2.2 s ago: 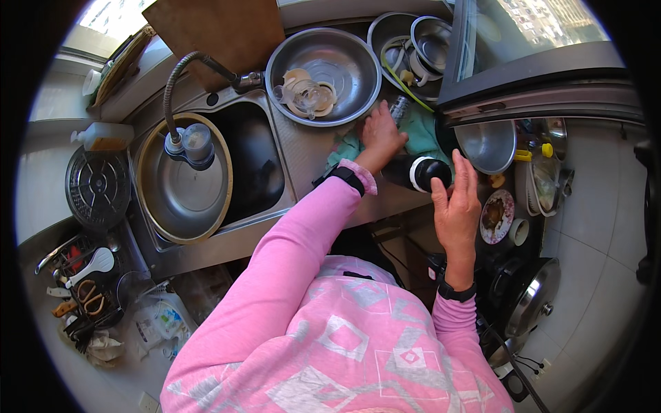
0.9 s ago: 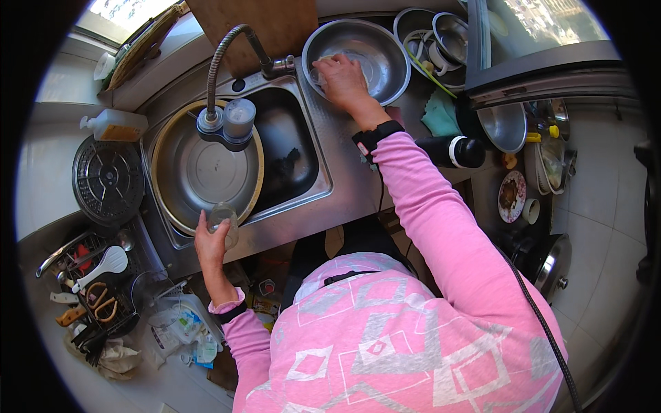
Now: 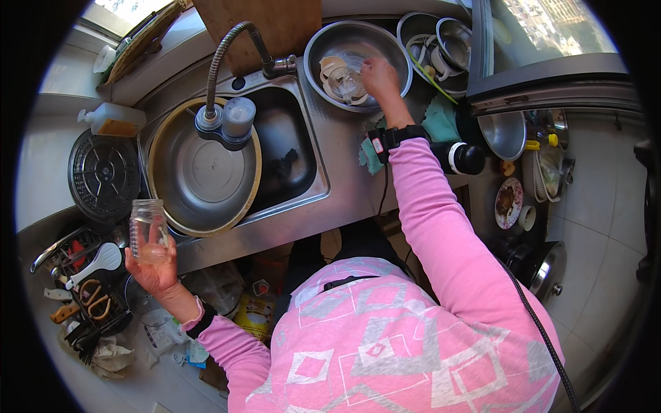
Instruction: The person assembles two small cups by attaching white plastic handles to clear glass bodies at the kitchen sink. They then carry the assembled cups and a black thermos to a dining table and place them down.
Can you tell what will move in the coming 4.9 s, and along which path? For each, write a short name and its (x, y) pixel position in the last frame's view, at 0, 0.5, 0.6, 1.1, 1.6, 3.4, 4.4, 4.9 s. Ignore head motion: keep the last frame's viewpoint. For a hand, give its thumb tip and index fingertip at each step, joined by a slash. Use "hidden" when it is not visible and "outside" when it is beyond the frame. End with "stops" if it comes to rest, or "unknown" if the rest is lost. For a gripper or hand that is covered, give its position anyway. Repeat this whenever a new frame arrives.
clear glass cup body: (149, 231) (191, 208) (178, 211) (178, 214) (199, 206) (351, 157) stops
white plastic handle ring: (337, 83) (337, 83) (337, 83) (337, 83) (337, 83) (332, 79) (366, 37) (372, 46)
clear plastic cap: (346, 82) (344, 81) (355, 69) (361, 56) (363, 56) hidden hidden hidden
left hand: (127, 246)/(137, 213) (178, 211)/(178, 197) (158, 223)/(164, 199) (158, 231)/(161, 207) (208, 214)/(184, 196) (317, 173)/(314, 149) (303, 153)/(307, 138) (337, 178)/(329, 139)
right hand: (363, 69)/(369, 66) (354, 79)/(357, 78) (364, 69)/(364, 70) (375, 49)/(369, 52) (353, 84)/(359, 80) (354, 72)/(355, 69) (390, 43)/(382, 33) (399, 31)/(373, 27)

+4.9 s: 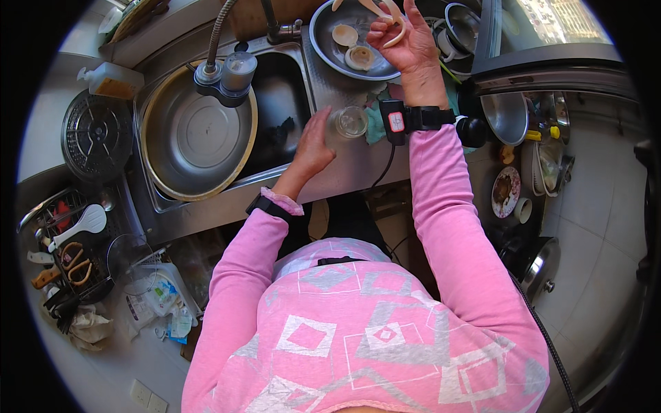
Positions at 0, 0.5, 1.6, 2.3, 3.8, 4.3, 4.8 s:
clear glass cup body: (349, 123) (352, 118) (230, 164) (218, 178) (210, 142) stops
white plastic handle ring: (380, 12) (375, 26) (234, 106) (232, 127) (221, 109) (223, 116) (217, 110)
left hand: (333, 147)/(328, 106) (357, 137)/(344, 102) (222, 158)/(248, 120) (217, 166)/(221, 113) (183, 132)/(210, 100) (191, 134)/(207, 115) (191, 129)/(207, 111)
right hand: (409, 4)/outside (361, 17)/(368, 22) (259, 136)/(267, 107) (251, 160)/(221, 94) (254, 66)/(223, 87) (237, 101)/(219, 104) (231, 100)/(220, 105)

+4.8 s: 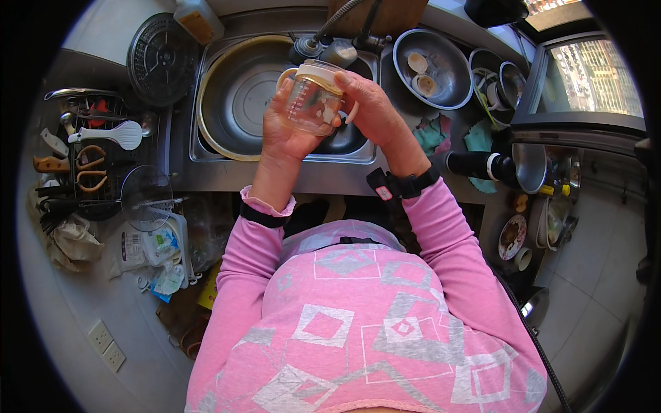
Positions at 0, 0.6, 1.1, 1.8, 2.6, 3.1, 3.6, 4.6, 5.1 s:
clear glass cup body: (314, 100) (313, 101) (323, 108) (347, 117) (350, 121) (357, 124) (349, 126) (368, 107) (346, 117)
white plastic handle ring: (319, 77) (316, 80) (326, 87) (353, 98) (353, 100) (366, 102) (357, 111) (381, 104) (356, 103)
left hand: (287, 84)/(303, 76) (283, 85)/(297, 77) (297, 90)/(309, 85) (364, 116)/(341, 88) (341, 121)/(333, 89) (362, 130)/(358, 92) (365, 139)/(329, 82) (376, 131)/(360, 104) (349, 107)/(338, 91)
right hand: (343, 73)/(320, 75) (339, 77)/(316, 75) (351, 89)/(326, 86) (384, 106)/(343, 85) (367, 99)/(341, 94) (387, 114)/(357, 85) (365, 115)/(345, 91) (381, 140)/(373, 68) (364, 88)/(359, 97)

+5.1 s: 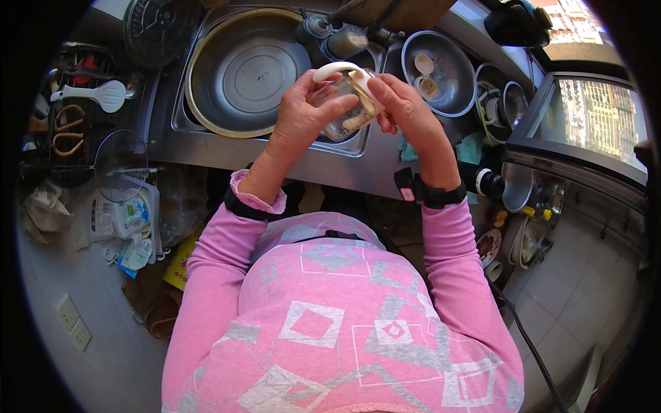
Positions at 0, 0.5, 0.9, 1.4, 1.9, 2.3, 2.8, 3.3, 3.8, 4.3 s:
clear glass cup body: (346, 106) (325, 109) (318, 114) (335, 116) (342, 136) (337, 129) (308, 125) (323, 143) (334, 108) (333, 101)
white plastic handle ring: (359, 94) (344, 100) (336, 104) (352, 108) (369, 141) (373, 133) (386, 113) (341, 152) (355, 105) (345, 88)
left hand: (352, 97)/(342, 78) (303, 82)/(325, 80) (298, 89)/(319, 92) (318, 80)/(329, 91) (345, 169)/(339, 81) (337, 164)/(328, 87) (285, 95)/(323, 100) (311, 100)/(344, 119) (293, 100)/(327, 84) (287, 80)/(338, 89)
right hand: (373, 80)/(362, 88) (340, 79)/(353, 105) (333, 87)/(339, 114) (358, 114)/(349, 88) (366, 172)/(356, 104) (371, 166)/(372, 80) (386, 147)/(389, 77) (362, 171)/(331, 126) (352, 131)/(360, 76) (338, 116)/(356, 65)

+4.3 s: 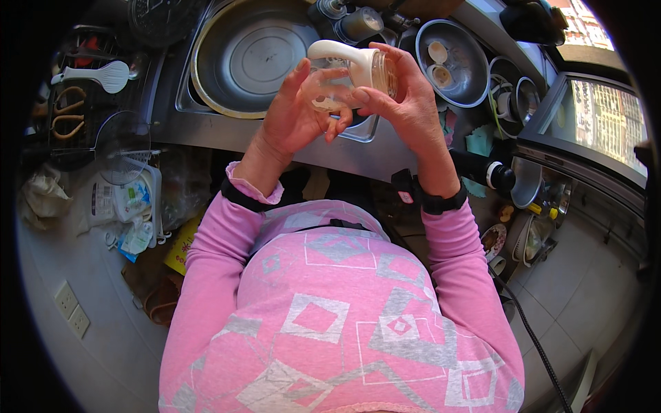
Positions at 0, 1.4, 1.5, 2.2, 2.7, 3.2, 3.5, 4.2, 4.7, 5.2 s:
clear glass cup body: (346, 82) (357, 84) (361, 86) (361, 111) (360, 99) (349, 96) (338, 105) (331, 107) (352, 104) (366, 100)
white plastic handle ring: (359, 68) (379, 73) (384, 78) (389, 117) (379, 89) (369, 92) (359, 102) (349, 103) (371, 102) (376, 114)
left hand: (299, 58)/(351, 70) (327, 70)/(350, 74) (333, 76)/(354, 75) (349, 143)/(354, 70) (341, 72)/(351, 89) (341, 64)/(317, 55) (341, 74)/(336, 67) (322, 73)/(317, 77) (336, 90)/(334, 43) (369, 105)/(346, 61)
right hand: (352, 96)/(371, 46) (390, 93)/(370, 64) (396, 96)/(376, 62) (394, 154)/(396, 74) (382, 106)/(379, 74) (373, 83)/(363, 84) (359, 83)/(350, 99) (344, 83)/(343, 98) (359, 133)/(370, 81) (366, 134)/(397, 92)

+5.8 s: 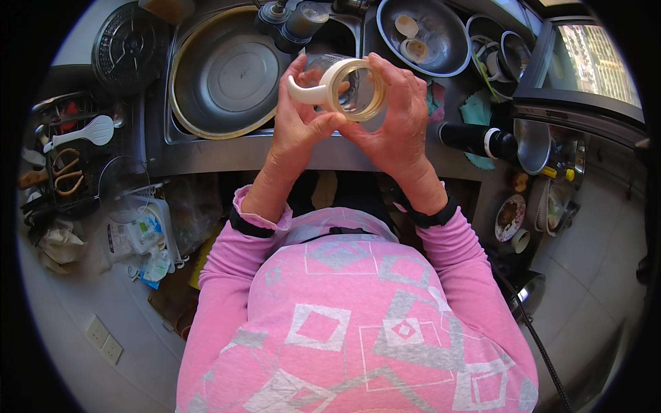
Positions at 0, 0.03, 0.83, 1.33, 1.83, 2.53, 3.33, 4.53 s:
clear glass cup body: (342, 86) (343, 85) (351, 97) (384, 109) (381, 129) (384, 118) stops
white plastic handle ring: (346, 89) (347, 88) (351, 95) (373, 112) (380, 132) (384, 116) stops
left hand: (342, 109)/(304, 58) (342, 110)/(307, 60) (319, 93)/(346, 83) (328, 106)/(363, 75) (362, 124)/(368, 105) (380, 101)/(374, 92) (328, 106)/(332, 104) (314, 134)/(320, 133)
right hand: (338, 116)/(373, 59) (335, 115)/(371, 59) (369, 105)/(367, 74) (380, 146)/(415, 79) (386, 157)/(399, 114) (380, 139)/(393, 117) (413, 54)/(426, 49) (401, 58)/(416, 50)

